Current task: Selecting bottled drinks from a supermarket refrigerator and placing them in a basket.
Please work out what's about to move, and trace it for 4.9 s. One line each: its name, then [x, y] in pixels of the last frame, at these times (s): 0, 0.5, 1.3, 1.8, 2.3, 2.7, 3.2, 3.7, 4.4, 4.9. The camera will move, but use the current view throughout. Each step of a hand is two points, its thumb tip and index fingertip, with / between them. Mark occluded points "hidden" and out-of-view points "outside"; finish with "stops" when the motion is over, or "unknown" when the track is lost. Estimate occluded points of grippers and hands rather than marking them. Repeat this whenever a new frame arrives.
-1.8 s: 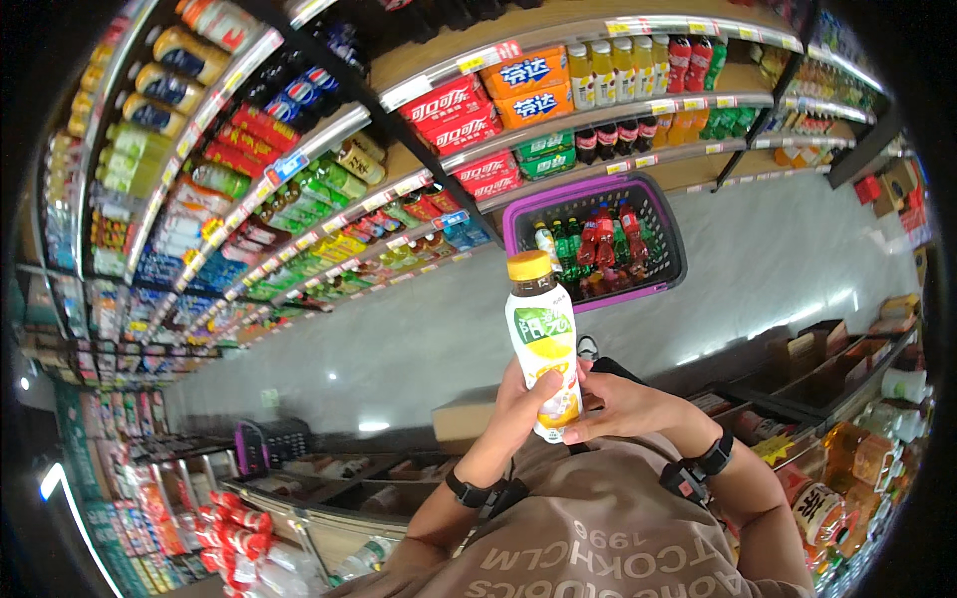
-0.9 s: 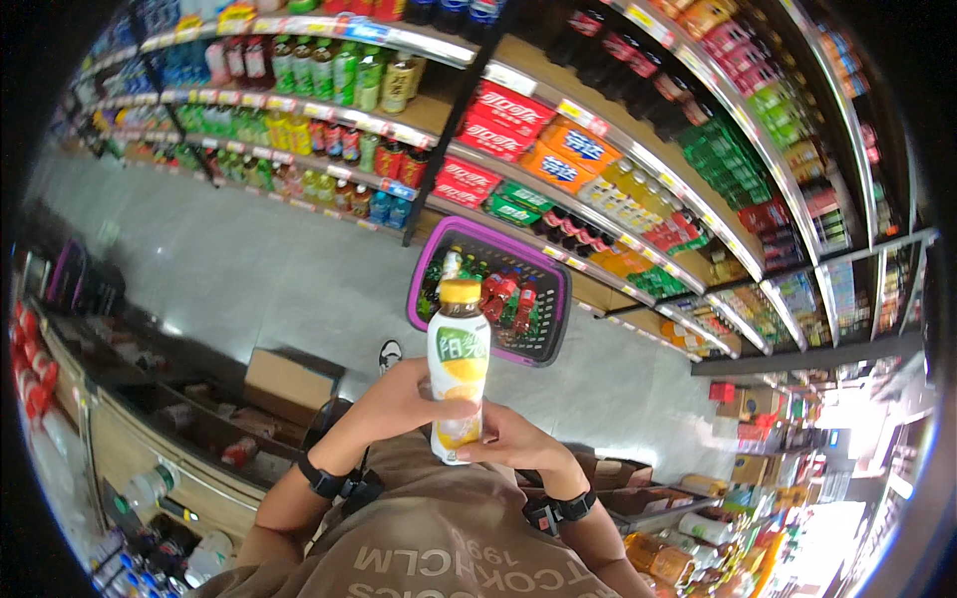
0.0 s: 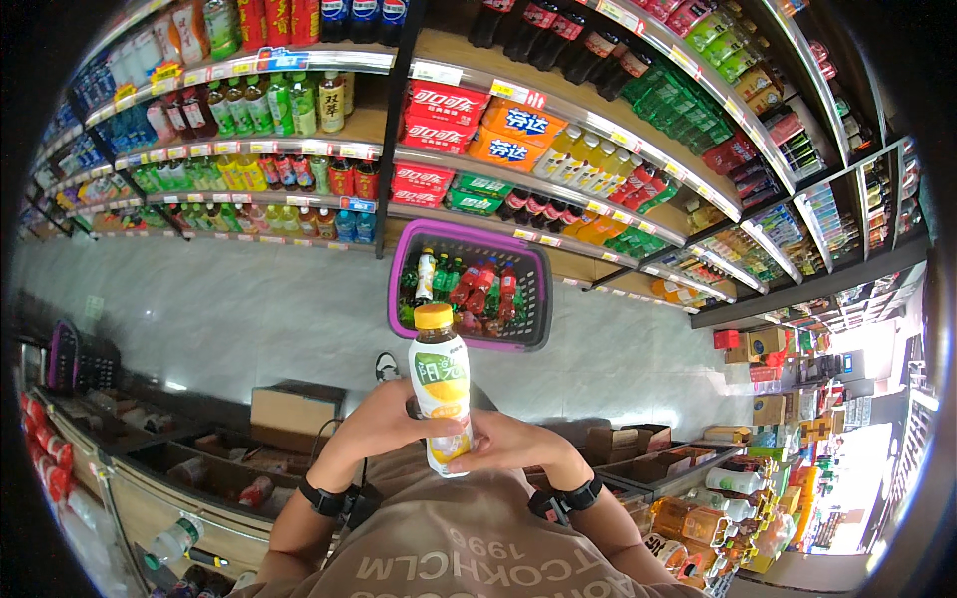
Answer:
white-labeled lemon tea bottle with yellow cap: [443, 390] [427, 389] [413, 391] [399, 384] [381, 370] [371, 370] [361, 359] [369, 358] [418, 352] [471, 352]
left hand: [457, 423]/[452, 399] [442, 422]/[440, 394] [433, 424]/[434, 396] [414, 411]/[416, 381] [398, 397]/[396, 372] [388, 392]/[388, 360] [378, 380]/[382, 360] [382, 381]/[383, 356] [441, 386]/[442, 355] [476, 398]/[464, 344]
right hand: [450, 465]/[437, 427] [445, 462]/[434, 423] [442, 467]/[433, 418] [464, 458]/[457, 423] [581, 559]/[584, 550] [580, 571]/[585, 563] [578, 570]/[584, 563] [572, 558]/[580, 552] [477, 433]/[477, 366] [491, 433]/[490, 383]

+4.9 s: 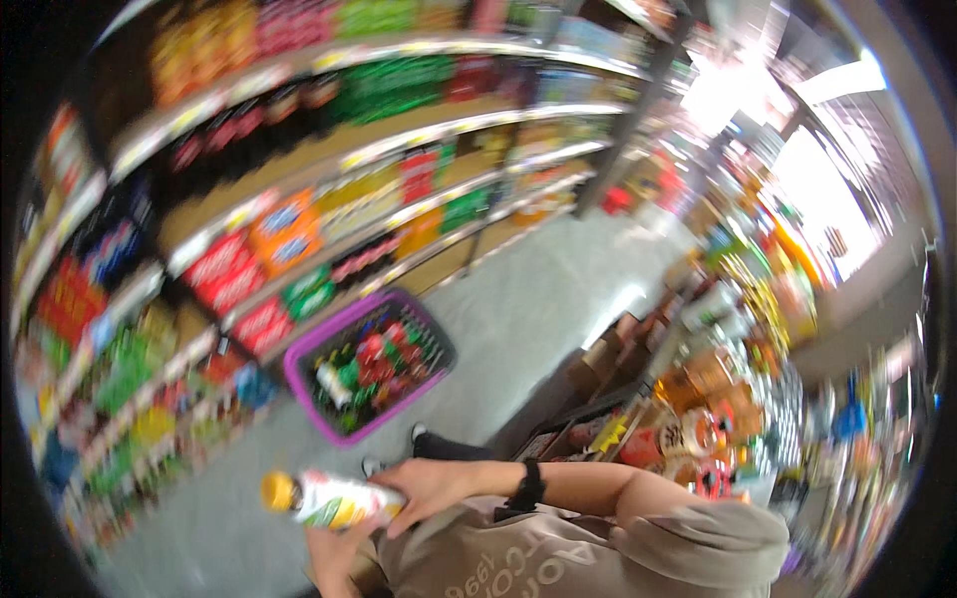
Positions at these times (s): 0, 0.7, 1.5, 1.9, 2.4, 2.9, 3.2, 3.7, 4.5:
white-labeled lemon tea bottle with yellow cap: [335, 501] [329, 503] [375, 529] [368, 533] [380, 481] [404, 478] [445, 514] [418, 533] [347, 579]
left hand: [368, 524]/[333, 494] [399, 525]/[372, 496] [396, 546]/[372, 509] [401, 559]/[370, 518] [379, 562]/[351, 521] [410, 564]/[389, 560] [418, 572]/[392, 564] [409, 574]/[388, 561] [356, 596]/[346, 554]
right hand: [395, 542]/[372, 503] [421, 559]/[381, 523] [410, 564]/[384, 527] [419, 567]/[388, 532] [422, 540]/[388, 514] [430, 541]/[395, 517] [430, 551]/[393, 519] [426, 555]/[385, 527] [423, 580]/[404, 571]

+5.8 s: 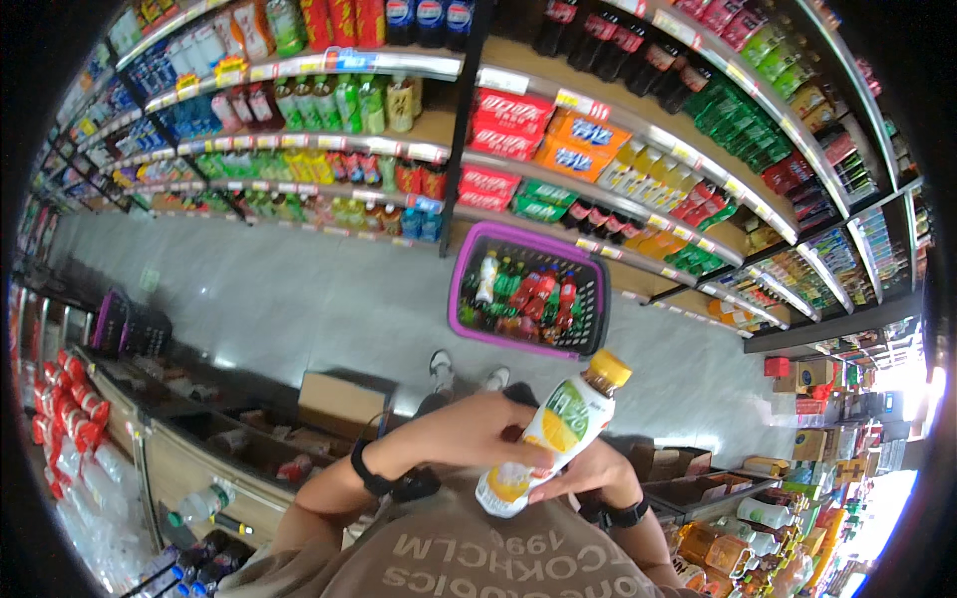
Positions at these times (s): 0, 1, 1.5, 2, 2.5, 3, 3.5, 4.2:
white-labeled lemon tea bottle with yellow cap: [550, 435] [534, 456] [525, 480] [528, 457] [529, 439] [483, 416] [466, 395] [507, 418]
left hand: [536, 469]/[538, 444] [526, 514]/[507, 472] [516, 527]/[490, 486] [495, 509]/[468, 472] [490, 493]/[484, 455] [488, 463]/[492, 438] [471, 430]/[480, 416] [498, 447]/[499, 436]
right hand: [527, 502]/[510, 448] [526, 527]/[508, 472] [530, 537]/[494, 496] [523, 509]/[496, 455] [522, 485]/[499, 429] [489, 453]/[509, 470] [485, 470]/[515, 468] [505, 478]/[489, 449]

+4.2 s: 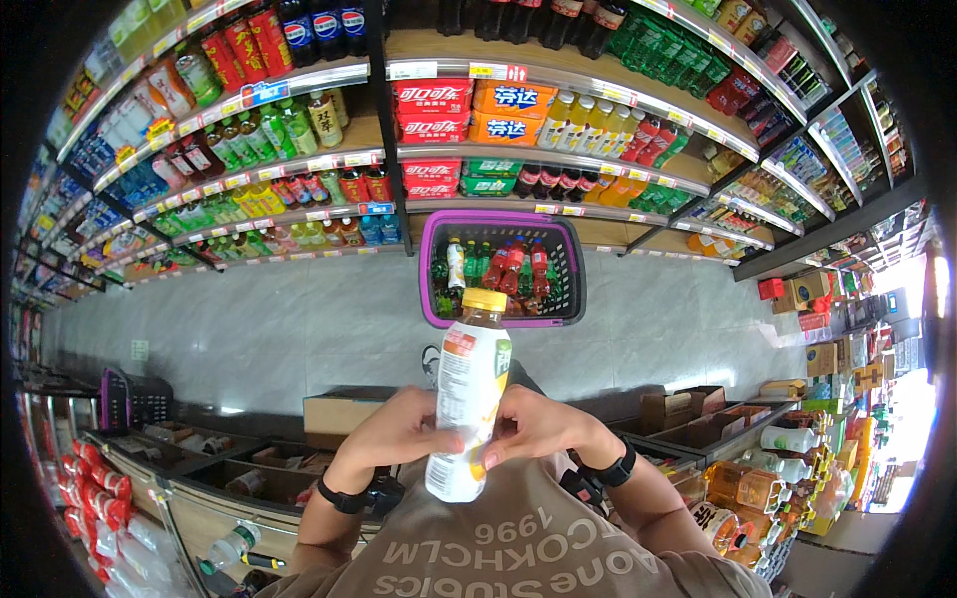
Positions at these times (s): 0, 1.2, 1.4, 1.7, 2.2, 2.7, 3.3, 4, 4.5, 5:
white-labeled lemon tea bottle with yellow cap: [470, 398] [469, 403] [470, 406] [476, 407] [477, 411] [459, 404] [449, 402] [445, 366] [432, 339] [461, 337]
left hand: [462, 430]/[467, 417] [475, 441]/[474, 413] [471, 443]/[473, 417] [476, 447]/[471, 423] [496, 456]/[473, 422] [479, 435]/[473, 405] [473, 437]/[467, 405] [464, 392]/[459, 379] [468, 353]/[463, 332] [483, 309]/[468, 293]
right hand: [476, 460]/[461, 432] [475, 455]/[486, 426] [476, 460]/[489, 429] [481, 465]/[471, 416] [489, 457]/[495, 434] [477, 454]/[500, 427] [475, 473]/[464, 428] [480, 439]/[484, 401] [491, 399]/[484, 346] [477, 326]/[466, 298]

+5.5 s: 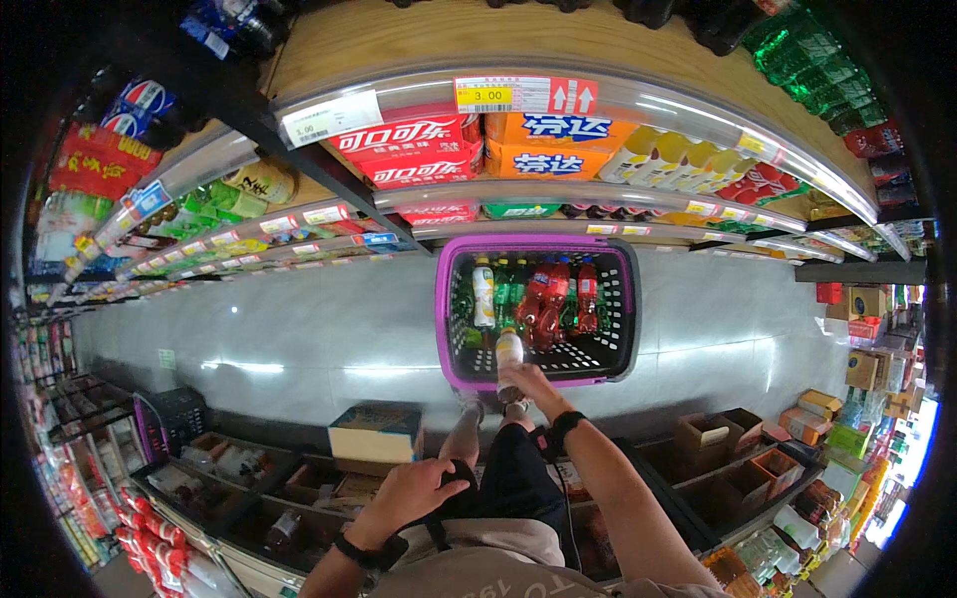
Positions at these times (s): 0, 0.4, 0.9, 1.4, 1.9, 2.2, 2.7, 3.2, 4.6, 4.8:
white-labeled lemon tea bottle with yellow cap: [510, 363] [558, 298] [519, 289] stops
green Sprite bottle with yellow cap: [806, 196] [806, 196] [806, 196] [806, 196] [806, 196] [802, 202] [825, 233] [828, 358] outside outside
left hand: [470, 477]/[454, 466] [471, 444]/[462, 428] [499, 438]/[492, 402] [692, 439]/[682, 389] [751, 429]/[732, 391] [741, 468]/[716, 426] [726, 518]/[700, 498] [644, 572]/[631, 533] outside outside
right hand: [507, 367]/[506, 365] [529, 316]/[540, 308] [579, 374]/[583, 359] [755, 337]/[755, 329] [822, 210]/[830, 198] [814, 201]/[820, 193] [833, 222]/[837, 209] [840, 352]/[846, 336] outside outside

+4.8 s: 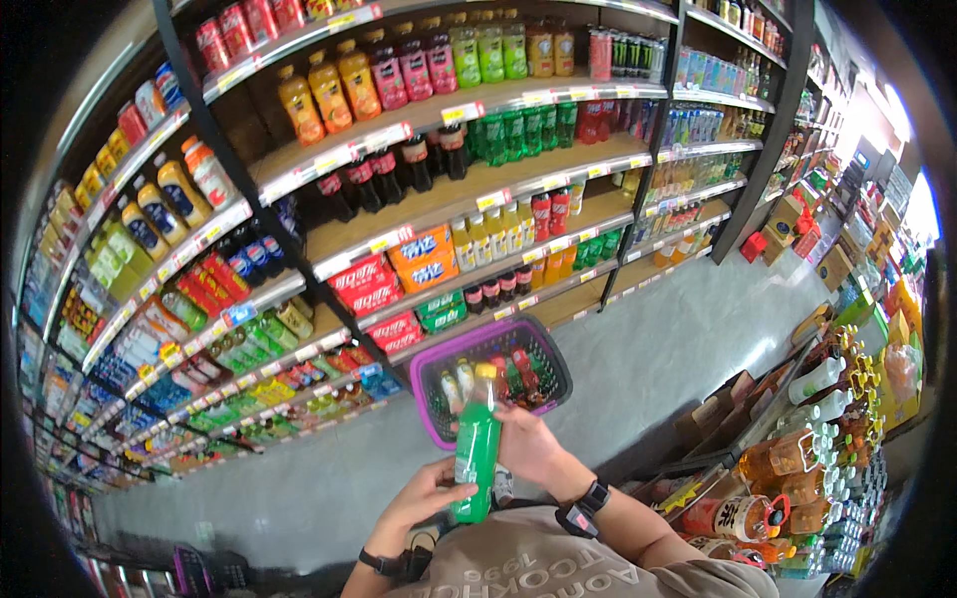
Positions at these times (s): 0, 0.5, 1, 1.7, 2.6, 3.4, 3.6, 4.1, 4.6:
green Sprite bottle with yellow cap: [477, 446] [461, 469] [399, 504] [381, 501] [329, 522] [454, 468] [479, 460] [495, 457] [476, 479]
left hand: [478, 475]/[480, 457] [471, 504]/[468, 476] [429, 534]/[430, 503] [404, 532]/[411, 505] [365, 556]/[373, 521] [473, 517]/[476, 473] [493, 512]/[500, 479] [512, 511]/[510, 493] [499, 528]/[488, 497]
right hand: [503, 401]/[470, 381] [487, 420]/[453, 408] [436, 446]/[408, 434] [410, 448]/[390, 444] [343, 483]/[337, 471] [452, 443]/[441, 422] [485, 439]/[467, 411] [503, 442]/[472, 407] [493, 477]/[452, 450]

